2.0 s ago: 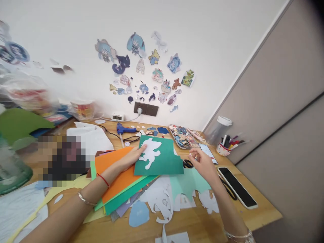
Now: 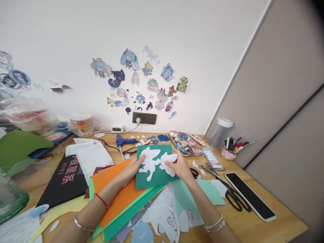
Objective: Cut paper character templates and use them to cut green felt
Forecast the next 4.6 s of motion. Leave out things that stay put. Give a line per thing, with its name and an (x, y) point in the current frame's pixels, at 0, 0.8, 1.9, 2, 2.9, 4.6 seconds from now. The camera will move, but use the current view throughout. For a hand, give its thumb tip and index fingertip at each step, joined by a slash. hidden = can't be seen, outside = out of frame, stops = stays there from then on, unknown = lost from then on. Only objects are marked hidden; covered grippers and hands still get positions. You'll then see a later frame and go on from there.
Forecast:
dark green felt sheet: (157, 167) (157, 168) (159, 168) (159, 169) (159, 168) (148, 179)
white long-eared character cutout: (149, 162) (149, 162) (149, 162) (149, 162) (149, 163) (140, 176)
white rounded character cutout: (169, 163) (167, 168) (171, 171) (172, 171) (172, 175) (222, 202)
left hand: (147, 155)/(150, 156) (147, 155)/(150, 157) (146, 155)/(149, 157) (146, 155)/(149, 157) (146, 156)/(148, 159) (135, 173)/(138, 174)
right hand: (166, 162)/(172, 148) (168, 157)/(170, 158) (170, 158)/(170, 158) (170, 158)/(170, 159) (172, 162)/(172, 146) (169, 230)/(160, 220)

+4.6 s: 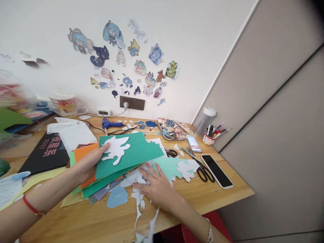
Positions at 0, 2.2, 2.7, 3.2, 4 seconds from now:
dark green felt sheet: (127, 154) (152, 189) stops
white long-eared character cutout: (116, 148) (140, 181) (141, 173) stops
stack of colored sheets with orange top: (90, 169) (90, 169) (90, 169) (99, 161) (86, 147)
left hand: (114, 148)/(118, 150) (136, 166)/(135, 186) (143, 163)/(139, 170) (145, 154)/(142, 156) (130, 118)/(125, 121)
right hand: (140, 191)/(135, 185) (169, 153)/(165, 147) (164, 160)/(168, 157) (171, 167)/(168, 156) (169, 164)/(167, 156)

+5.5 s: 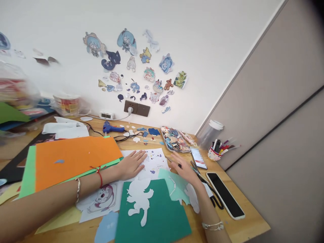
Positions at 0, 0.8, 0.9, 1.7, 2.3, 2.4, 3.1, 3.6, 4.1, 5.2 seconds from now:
white long-eared character cutout: (140, 197) (140, 197) (140, 197) (140, 197) (140, 197) (140, 197) (153, 184) (147, 197) (136, 212) (135, 209)
thin white tape roll: (217, 124) (215, 121) (215, 121) (136, 147) (140, 160) (152, 157) (162, 156) (158, 159) (155, 160) (139, 173)
left hand: (145, 166)/(148, 156) (146, 165)/(150, 154) (146, 164)/(149, 154) (145, 154)/(145, 138) (143, 160)/(147, 142) (140, 177)/(146, 151) (147, 172)/(148, 175) (137, 189)/(136, 195) (126, 196)/(125, 200) (142, 160)/(140, 166)
right hand: (172, 162)/(170, 154) (215, 122)/(217, 122) (215, 121)/(217, 122) (153, 155)/(152, 154) (158, 156)/(159, 151) (165, 153)/(165, 149) (172, 152)/(172, 149) (169, 153)/(168, 151) (165, 155)/(165, 152) (150, 164)/(149, 163)

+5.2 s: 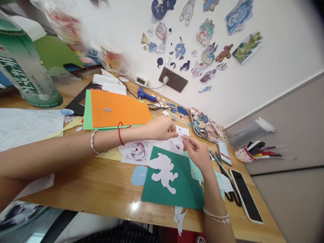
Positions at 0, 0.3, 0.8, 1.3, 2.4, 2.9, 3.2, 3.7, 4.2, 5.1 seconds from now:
white long-eared character cutout: (164, 171) (164, 171) (164, 171) (173, 147) (214, 96) (214, 98) stops
thin white tape roll: (190, 144) (186, 157) (178, 158) (206, 142) (281, 97) (231, 117) (230, 117) (228, 120) (226, 120) (230, 119)
left hand: (178, 134)/(173, 138) (162, 152)/(151, 158) (148, 156)/(146, 162) (163, 147)/(158, 148) (218, 79)/(206, 97) (223, 76)/(223, 83) (217, 76)/(218, 83) (225, 82)/(223, 89) (229, 81)/(228, 90) (232, 81)/(220, 90)
right hand: (184, 141)/(181, 140) (175, 156)/(178, 164) (166, 159)/(169, 164) (197, 131)/(197, 136) (279, 79)/(262, 91) (238, 90)/(219, 103) (233, 91)/(217, 102) (226, 95)/(215, 107) (222, 99)/(212, 109) (228, 101)/(219, 108)

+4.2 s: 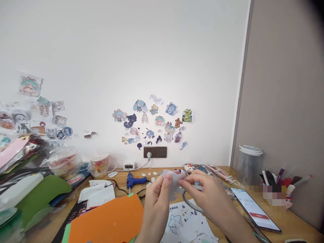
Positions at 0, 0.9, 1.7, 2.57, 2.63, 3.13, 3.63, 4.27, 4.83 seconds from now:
white long-eared character cutout: (173, 182) (174, 183) (164, 181) (162, 181) (162, 181) (165, 185) (167, 188) (170, 183) (171, 172)
thin white tape roll: (196, 198) (199, 194) (195, 183) (193, 175) (192, 175) hidden hidden hidden hidden
left hand: (172, 174)/(180, 171) (175, 171)/(177, 171) (174, 172)/(173, 183) (169, 168)/(170, 170) (167, 167)/(168, 169) (166, 164)/(168, 179) unknown
right hand: (181, 179)/(181, 190) (187, 178)/(186, 186) (179, 177)/(175, 182) (179, 178)/(171, 173) (180, 178)/(171, 173) (177, 190)/(163, 192) (176, 194)/(169, 166) (178, 184)/(176, 165) (184, 179)/(178, 161)

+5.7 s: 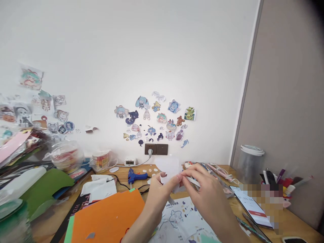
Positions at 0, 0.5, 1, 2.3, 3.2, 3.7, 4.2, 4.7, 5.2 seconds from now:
white long-eared character cutout: (169, 168) (167, 167) (166, 169) (179, 173) (179, 165) (179, 164) (180, 166) (168, 166) (161, 162)
left hand: (181, 174)/(176, 177) (175, 170)/(174, 178) (162, 165)/(166, 167) (184, 181)/(185, 186) (177, 171)/(177, 170) (180, 173)/(177, 172) (179, 175)/(183, 179) (177, 171)/(178, 186) (170, 165)/(174, 176)
right hand: (186, 174)/(182, 180) (182, 175)/(178, 177) (192, 180)/(177, 175) (187, 180)/(189, 152) (187, 176)/(183, 181) (187, 175)/(186, 181) (187, 175)/(191, 183) (183, 175)/(183, 180) (180, 174)/(178, 173)

